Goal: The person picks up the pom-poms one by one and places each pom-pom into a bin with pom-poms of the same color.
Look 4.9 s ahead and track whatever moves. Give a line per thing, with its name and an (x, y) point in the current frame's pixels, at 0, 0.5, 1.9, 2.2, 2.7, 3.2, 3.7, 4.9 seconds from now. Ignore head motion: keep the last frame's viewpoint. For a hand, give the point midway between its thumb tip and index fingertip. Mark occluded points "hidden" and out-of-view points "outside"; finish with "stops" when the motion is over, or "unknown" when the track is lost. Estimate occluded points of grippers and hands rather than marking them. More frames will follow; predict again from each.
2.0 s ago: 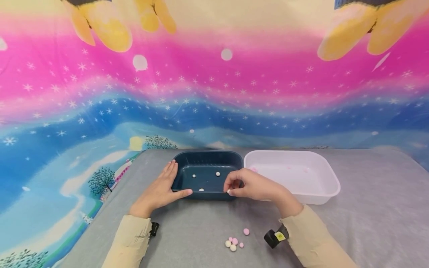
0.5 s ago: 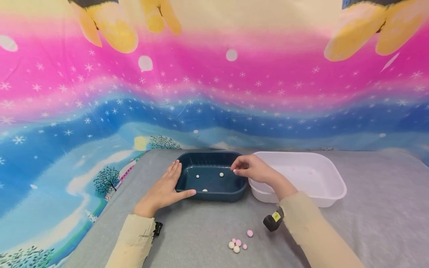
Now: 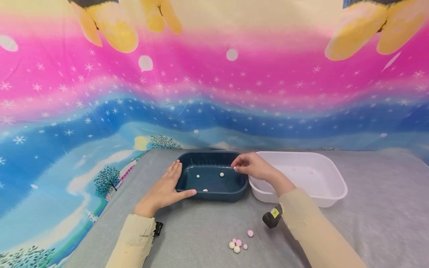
small white pom-pom: (235, 168) (223, 189) hidden hidden hidden hidden hidden hidden
right hand: (236, 169) (236, 168) (241, 184) (244, 193) (246, 210) (241, 231) (237, 248) (242, 256)

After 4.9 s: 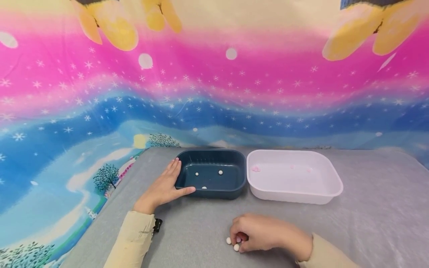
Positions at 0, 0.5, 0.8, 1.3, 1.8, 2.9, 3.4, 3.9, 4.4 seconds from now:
white pom-pom: (237, 247) (236, 250) (235, 250) (234, 250) (234, 247) (237, 238) (240, 233) (243, 228) (244, 225)
right hand: (240, 251) (241, 254) (240, 254) (239, 255) (238, 253) (241, 243) (243, 238) (246, 234) (246, 230)

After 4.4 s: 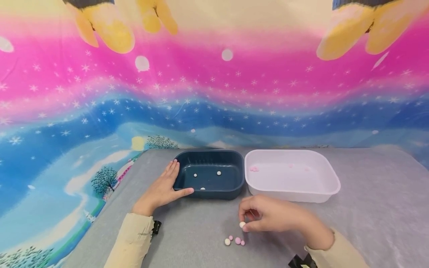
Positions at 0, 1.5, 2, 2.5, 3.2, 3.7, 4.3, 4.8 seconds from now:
white pom-pom: (243, 225) (238, 199) (235, 190) (234, 184) (230, 174) (227, 171) (227, 163) (229, 170)
right hand: (245, 230) (242, 204) (239, 195) (237, 187) (234, 178) (231, 173) (230, 166) (230, 161)

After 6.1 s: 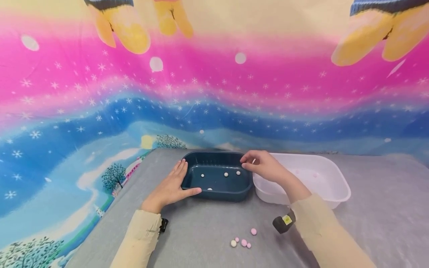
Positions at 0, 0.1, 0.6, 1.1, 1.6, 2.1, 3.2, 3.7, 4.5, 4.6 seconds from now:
right hand: (244, 166) (244, 168) (245, 178) (244, 188) (238, 205) (230, 219) (232, 241) (237, 246) (240, 249) (240, 248)

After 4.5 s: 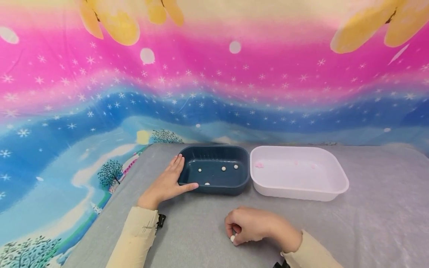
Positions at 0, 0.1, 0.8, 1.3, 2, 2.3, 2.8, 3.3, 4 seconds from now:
white pom-pom: (233, 238) (233, 238) (230, 239) (230, 238) (231, 236) (233, 233) (235, 228) (235, 220) (230, 208)
right hand: (238, 244) (237, 244) (235, 245) (234, 243) (234, 241) (236, 238) (237, 234) (236, 225) (232, 213)

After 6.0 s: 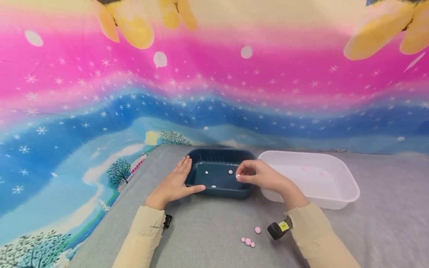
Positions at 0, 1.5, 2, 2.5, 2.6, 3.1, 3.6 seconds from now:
right hand: (240, 180) (239, 167) (240, 167) (244, 168) (245, 168) (249, 172) (264, 170)

